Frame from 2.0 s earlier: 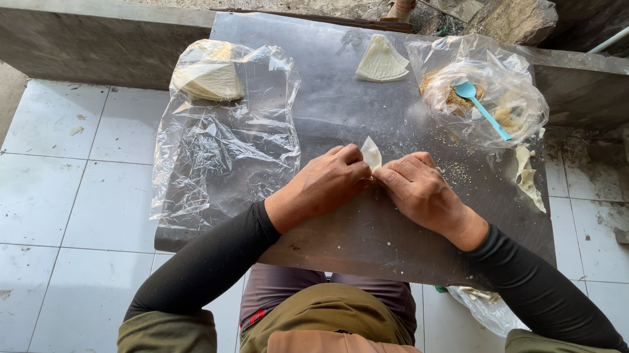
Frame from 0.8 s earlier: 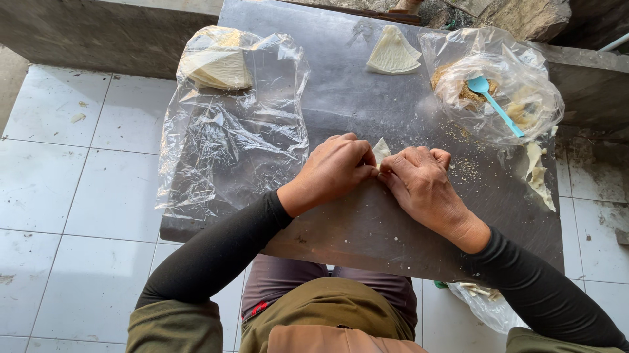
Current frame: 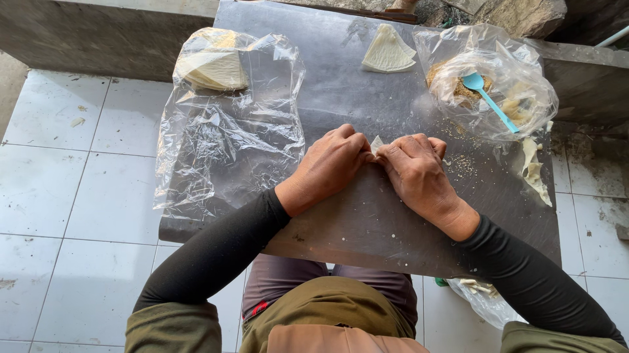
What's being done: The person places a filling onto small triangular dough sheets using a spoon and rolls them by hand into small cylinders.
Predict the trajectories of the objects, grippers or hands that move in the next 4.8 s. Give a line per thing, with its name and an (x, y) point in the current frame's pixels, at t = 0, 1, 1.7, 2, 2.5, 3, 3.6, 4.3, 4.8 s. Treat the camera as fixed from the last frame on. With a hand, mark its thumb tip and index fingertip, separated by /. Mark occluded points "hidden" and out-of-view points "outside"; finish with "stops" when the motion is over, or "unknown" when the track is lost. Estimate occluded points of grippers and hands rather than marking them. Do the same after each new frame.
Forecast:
triangular dough sheet: (376, 148) (376, 133) (375, 134) (374, 133) (377, 153) (376, 162) stops
left hand: (369, 154)/(364, 150) (362, 136)/(360, 131) (365, 131)/(367, 119) (366, 132)/(367, 120) (371, 153)/(366, 146) (368, 157)/(365, 152) stops
right hand: (379, 158)/(378, 151) (385, 135)/(378, 121) (372, 155)/(374, 122) (375, 147)/(382, 121) (387, 145)/(383, 140) (586, 158)/(564, 151) (564, 170)/(542, 160) (557, 163)/(531, 163) (408, 155)/(380, 145)

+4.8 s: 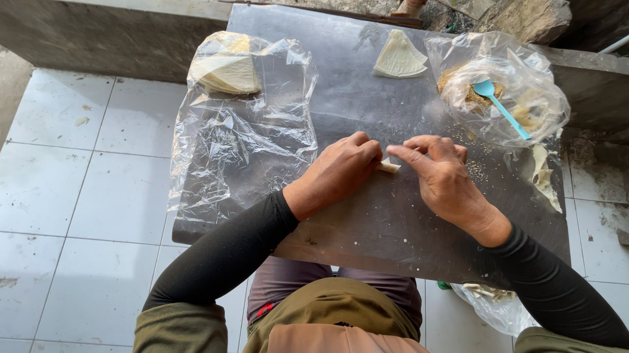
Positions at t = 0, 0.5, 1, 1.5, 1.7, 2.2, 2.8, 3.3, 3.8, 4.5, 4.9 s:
triangular dough sheet: (387, 167) (388, 169) (388, 169) (388, 156) (389, 153) (424, 157) (496, 297) hidden hidden hidden hidden
left hand: (378, 161)/(376, 155) (381, 167)/(377, 161) (380, 166)/(377, 161) (373, 157)/(381, 150) (374, 152)/(379, 145) (395, 170)/(390, 148) (395, 171)/(390, 159) (388, 163)/(383, 152) (383, 146)/(378, 138) (378, 144)/(372, 137) (376, 141)/(371, 135)
right hand: (420, 160)/(393, 150) (414, 168)/(392, 159) (415, 164)/(405, 158) (401, 164)/(391, 150) (399, 165)/(393, 145) (434, 167)/(437, 157) (502, 291)/(498, 290) (567, 308)/(575, 304) (548, 185)/(563, 172) (401, 67)/(399, 59) (403, 68)/(404, 66)

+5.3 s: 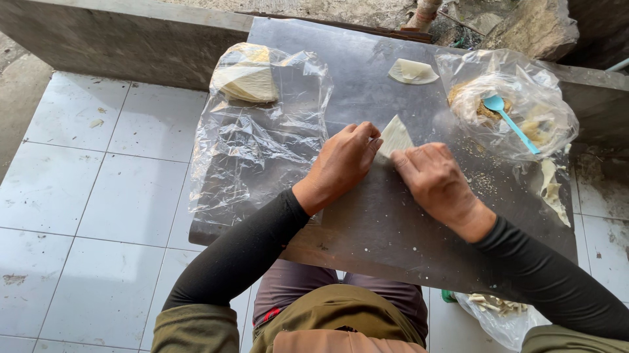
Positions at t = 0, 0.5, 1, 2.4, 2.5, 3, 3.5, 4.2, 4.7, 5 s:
triangular dough sheet: (395, 138) (397, 152) (398, 152) (392, 156) (392, 155) (393, 155) (394, 156) (394, 154) (391, 149) (392, 145)
light blue plastic spoon: (509, 121) (507, 115) (523, 98) (411, 160) (411, 162) (442, 151) (503, 117) stops
left hand: (378, 141)/(373, 135) (380, 153)/(380, 140) (380, 156)/(379, 144) (369, 148)/(372, 143) (368, 148)/(371, 144) (368, 148)/(374, 141) (372, 146)/(376, 139) (380, 157)/(384, 145) (382, 161)/(384, 146) (387, 166)/(384, 161)
right hand: (402, 165)/(396, 153) (511, 127)/(527, 116) (530, 113)/(533, 107) (429, 173)/(422, 160) (431, 176)/(422, 163) (462, 171)/(462, 155) (514, 136)/(520, 122) (413, 174)/(408, 166) (395, 169)/(394, 160) (394, 173)/(393, 161)

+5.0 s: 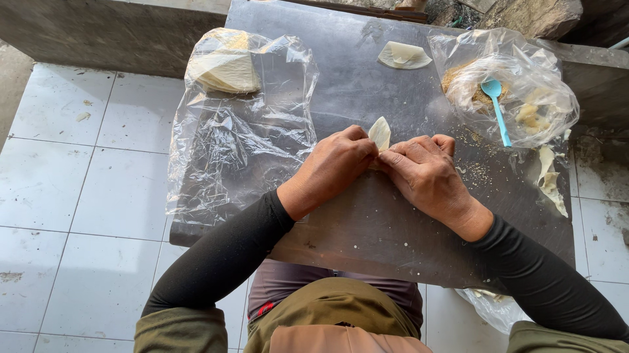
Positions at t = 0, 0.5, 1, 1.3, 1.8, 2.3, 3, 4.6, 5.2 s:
triangular dough sheet: (379, 138) (378, 138) (377, 136) (377, 138) (379, 144) (379, 141) (379, 139) (373, 126) (374, 121)
left hand: (375, 160)/(371, 155) (368, 160)/(365, 155) (364, 157)/(363, 153) (370, 159)/(367, 154) (372, 151)/(371, 144) (371, 165)/(368, 156) (373, 154)/(366, 148) (361, 130)/(355, 127) (362, 129)/(354, 127)
right hand: (382, 168)/(381, 155) (383, 173)/(380, 158) (382, 170)/(380, 156) (388, 159)/(382, 152) (385, 157)/(383, 149) (381, 166)/(381, 158) (380, 157)/(379, 152) (391, 123)/(380, 102) (380, 122)/(382, 118)

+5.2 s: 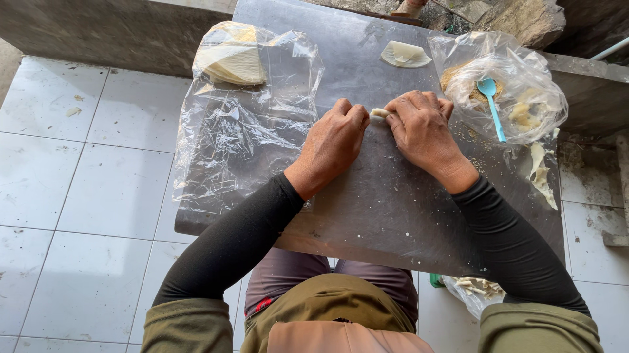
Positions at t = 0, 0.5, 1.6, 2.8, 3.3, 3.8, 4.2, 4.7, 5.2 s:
triangular dough sheet: (405, 55) (405, 55) (405, 55) (386, 135) (388, 161) (390, 153) stops
light blue plastic spoon: (492, 108) (492, 108) (492, 108) (492, 108) (492, 108) (492, 108) (493, 103) (508, 95) (519, 99)
left hand: (368, 121)/(360, 120) (371, 125)/(364, 124) (374, 125)/(368, 122) (378, 114)/(369, 114) (386, 138)/(372, 131) (375, 154)/(368, 141) (374, 158)/(367, 149) stops
right hand: (385, 116)/(387, 112) (628, 254)/(614, 245) unknown

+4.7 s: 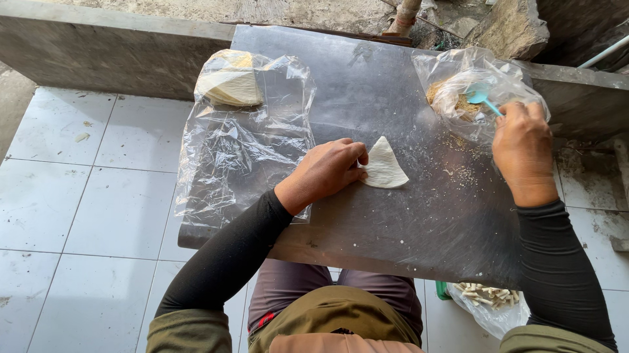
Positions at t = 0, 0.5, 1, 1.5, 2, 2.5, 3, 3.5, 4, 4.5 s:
light blue plastic spoon: (492, 107) (503, 110) (443, 155) (403, 174) (434, 164) (489, 112) (483, 116) stops
left hand: (366, 174)/(362, 162) (366, 173)/(360, 163) (362, 175)/(356, 166) (360, 182)/(353, 168) (361, 182)/(354, 170) (364, 175)/(360, 167) (373, 166)/(375, 157) (375, 175)/(380, 156) (376, 182)/(375, 173) (376, 178)/(368, 172)
right hand: (496, 118)/(503, 113) (517, 120)/(518, 118) (468, 165)/(464, 157) (427, 187)/(423, 176) (462, 185)/(466, 174) (502, 131)/(511, 119) (404, 181)/(397, 168) (390, 178)/(385, 164) (391, 189)/(385, 173) (391, 182)/(384, 168)

